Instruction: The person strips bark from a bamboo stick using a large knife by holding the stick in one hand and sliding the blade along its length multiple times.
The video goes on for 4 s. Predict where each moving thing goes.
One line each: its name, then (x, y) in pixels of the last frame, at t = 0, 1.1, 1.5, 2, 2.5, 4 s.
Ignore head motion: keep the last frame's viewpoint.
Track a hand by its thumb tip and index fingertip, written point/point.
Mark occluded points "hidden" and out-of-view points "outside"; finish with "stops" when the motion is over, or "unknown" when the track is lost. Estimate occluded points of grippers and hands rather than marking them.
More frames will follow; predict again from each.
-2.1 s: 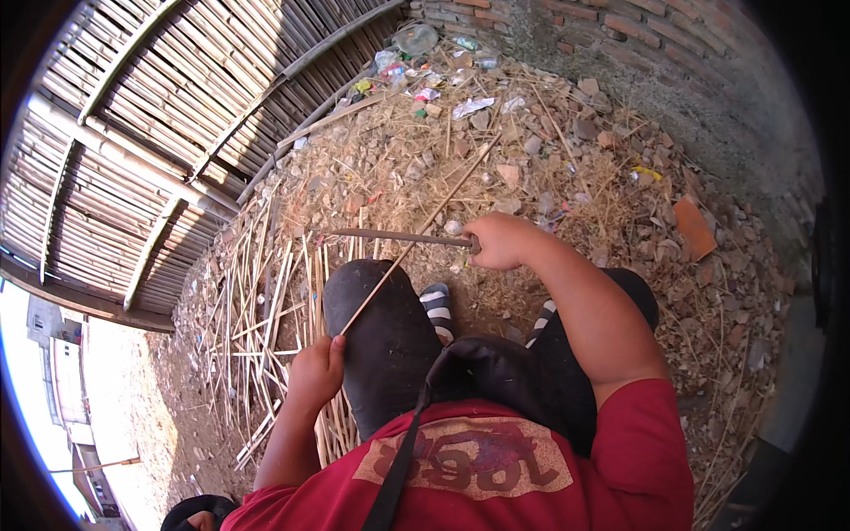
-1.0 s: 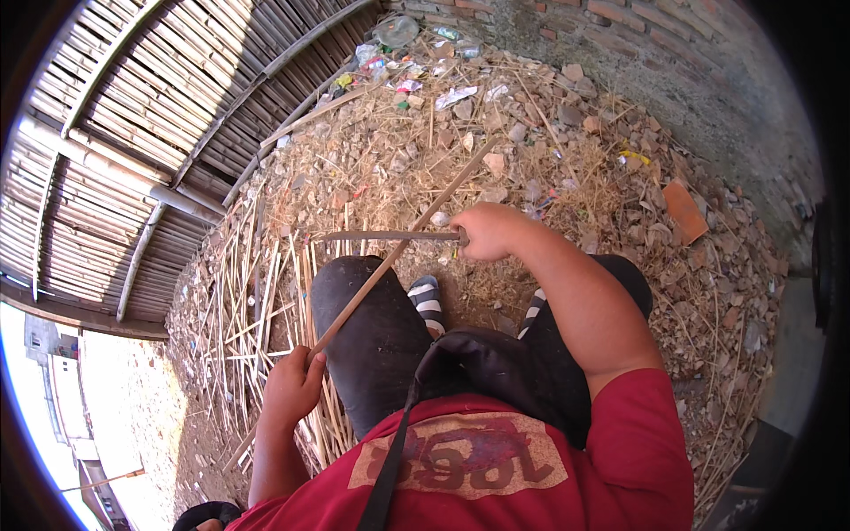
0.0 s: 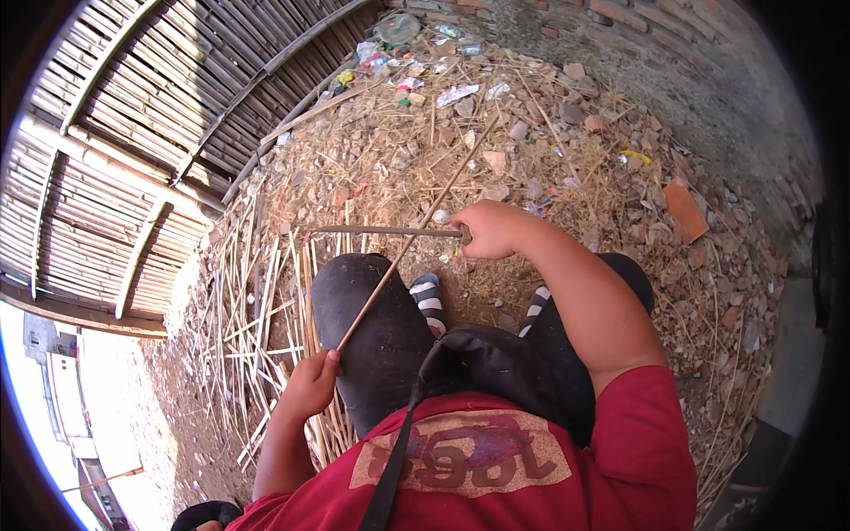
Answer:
large knife: (396, 231) (410, 216) (393, 244) (385, 248) (401, 231) (390, 228)
right hand: (467, 254)/(459, 233) (476, 250)/(466, 238) (464, 262)/(458, 254) (461, 253)/(449, 239) (471, 247)/(460, 239) (468, 241)/(457, 231)

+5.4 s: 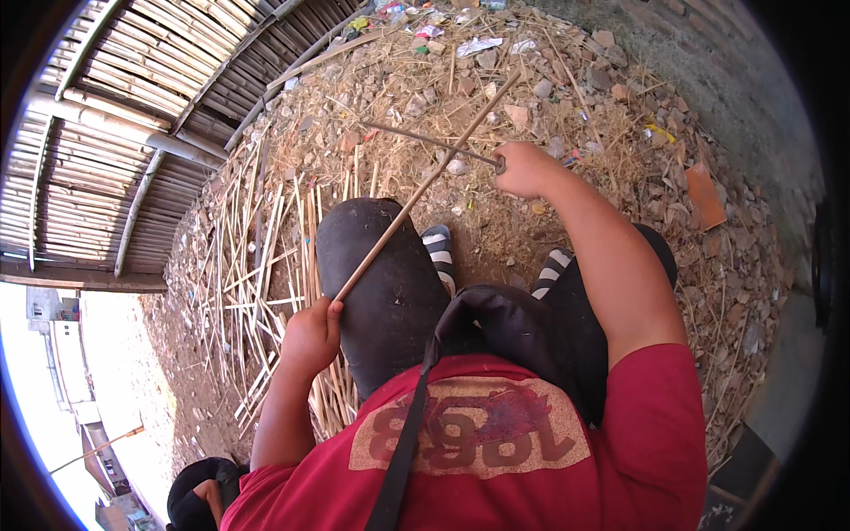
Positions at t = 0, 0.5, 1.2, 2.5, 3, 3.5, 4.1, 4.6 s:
large knife: (438, 143) (447, 143) (419, 166) (432, 147) (441, 130) (407, 188) (450, 126) (413, 161)
right hand: (503, 177)/(495, 165) (515, 184)/(506, 169) (496, 200)/(484, 184) (501, 187)/(496, 180) (513, 172)/(505, 159) (491, 194)/(482, 183) (518, 165)/(511, 153) (499, 180)/(493, 168)

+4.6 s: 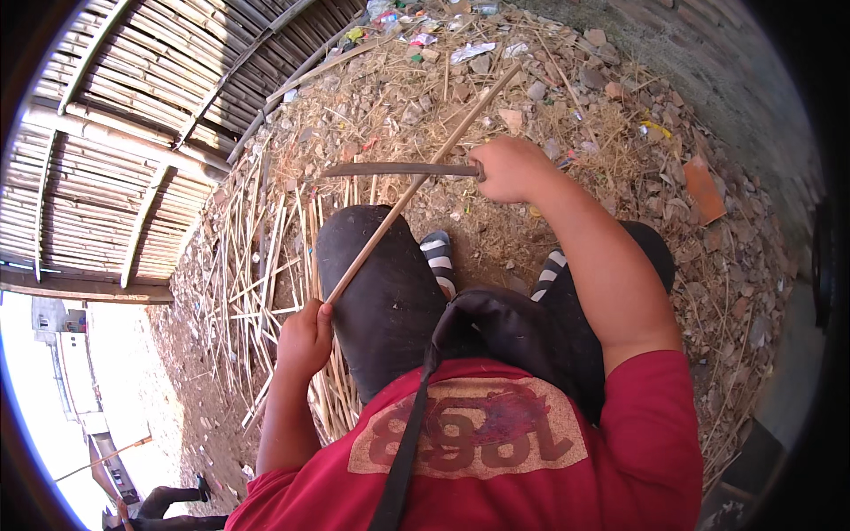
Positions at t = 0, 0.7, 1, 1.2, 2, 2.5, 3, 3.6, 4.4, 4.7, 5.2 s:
thin bamboo stick: (393, 215) (402, 234) (399, 219) (396, 220) (394, 225) (397, 224) (395, 223) (384, 214) (393, 229) (391, 236) (398, 235)
large knife: (409, 167) (436, 161) (425, 163) (398, 189) (394, 210) (446, 142) (410, 173) (419, 158) (400, 187) (422, 162) (424, 176)
left hand: (328, 306)/(320, 319) (340, 310)/(330, 327) (336, 307)/(335, 328) (335, 310)/(336, 331) (341, 312)/(333, 326) (342, 313)/(332, 323) (341, 315)/(331, 325) (346, 312)/(336, 323) stops
right hand: (494, 183)/(488, 171) (503, 191)/(496, 180) (494, 194)/(487, 182) (479, 206)/(471, 191) (475, 210)/(465, 197) (504, 187)/(500, 174) (483, 197)/(475, 180) (489, 197)/(483, 188) (482, 202)/(475, 187) (488, 194)/(483, 183) (491, 205)/(486, 193)

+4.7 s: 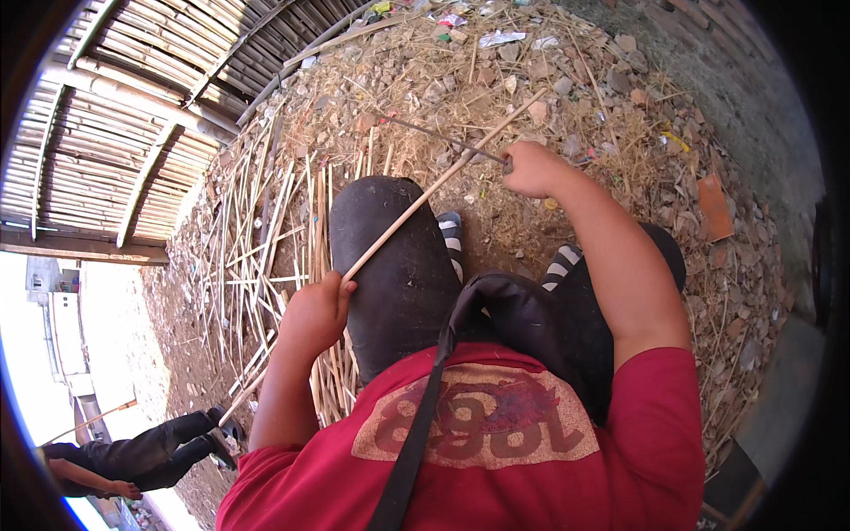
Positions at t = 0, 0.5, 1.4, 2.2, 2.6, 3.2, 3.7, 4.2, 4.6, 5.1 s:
thin bamboo stick: (409, 211) (417, 211) (417, 192) (411, 192) (414, 195) (418, 201) (419, 199) (419, 202) (419, 195) (416, 193)
large knife: (448, 139) (447, 154) (464, 121) (458, 128) (464, 124) (449, 144) (453, 133) (433, 162) (479, 107) (449, 125)
right hand: (512, 180)/(506, 169) (513, 191)/(508, 179) (525, 167)/(525, 152) (520, 180)/(511, 163) (520, 177)/(516, 164) (518, 188)/(508, 175) (520, 177)/(509, 166) (506, 186)/(502, 176) (528, 167)/(523, 155) (518, 170)/(512, 156)

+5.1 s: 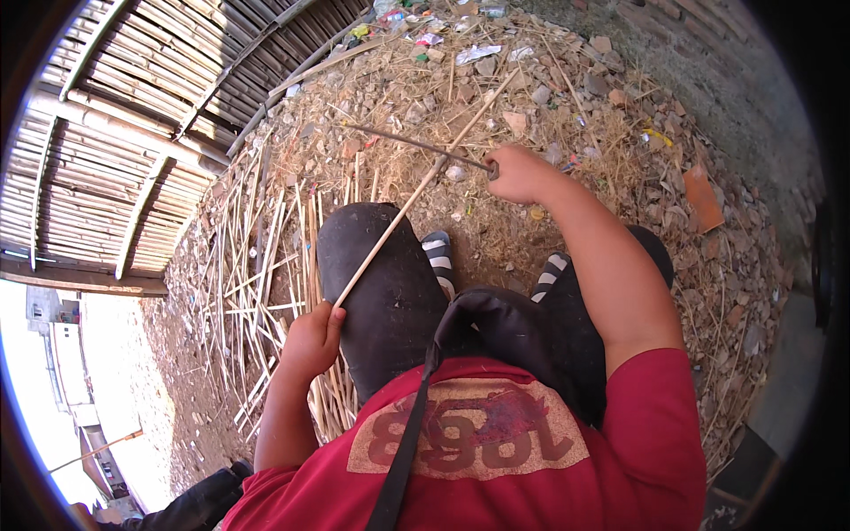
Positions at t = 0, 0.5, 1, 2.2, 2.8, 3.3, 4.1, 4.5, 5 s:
large knife: (428, 147) (441, 155) (428, 148) (432, 152) (438, 151) (402, 162) (466, 116) (472, 112) (434, 156)
right hand: (497, 185)/(491, 172) (507, 194)/(502, 186) (496, 185)/(491, 170) (499, 193)/(491, 185) (499, 190)/(493, 180) (484, 195)/(476, 181) (521, 175)/(514, 165) (516, 167)/(513, 155) (503, 183)/(505, 171)

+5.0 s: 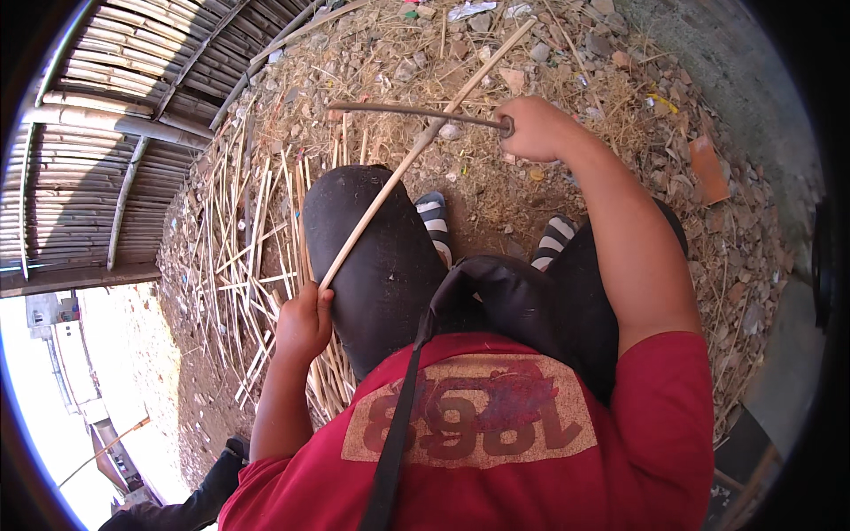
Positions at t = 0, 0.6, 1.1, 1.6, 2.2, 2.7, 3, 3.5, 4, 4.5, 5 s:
thin bamboo stick: (390, 183) (391, 175) (391, 176) (393, 176) (388, 178) (388, 173) (383, 168) (389, 176) (393, 173) (404, 145) (424, 118)
large knife: (428, 113) (410, 111) (459, 68) (432, 98) (438, 94) (418, 120) (399, 130) (457, 78) (420, 110) outside outside
left hand: (329, 295)/(315, 307) (329, 292)/(315, 303) (319, 281)/(310, 301) (324, 282)/(315, 301) (323, 281)/(314, 296) (327, 285)/(317, 300) (325, 281)/(315, 297) (322, 281)/(312, 294) (328, 284)/(313, 297) (318, 281)/(304, 294) (324, 258)/(310, 265)
right hand: (505, 142)/(506, 129) (498, 144)/(490, 125) (517, 132)/(509, 116) (507, 141)/(504, 124) (508, 144)/(501, 132) (500, 169)/(494, 161) (489, 153)/(481, 142) (515, 124)/(511, 116) (506, 139)/(496, 126) (557, 65)/(562, 62) (567, 36)/(568, 44)

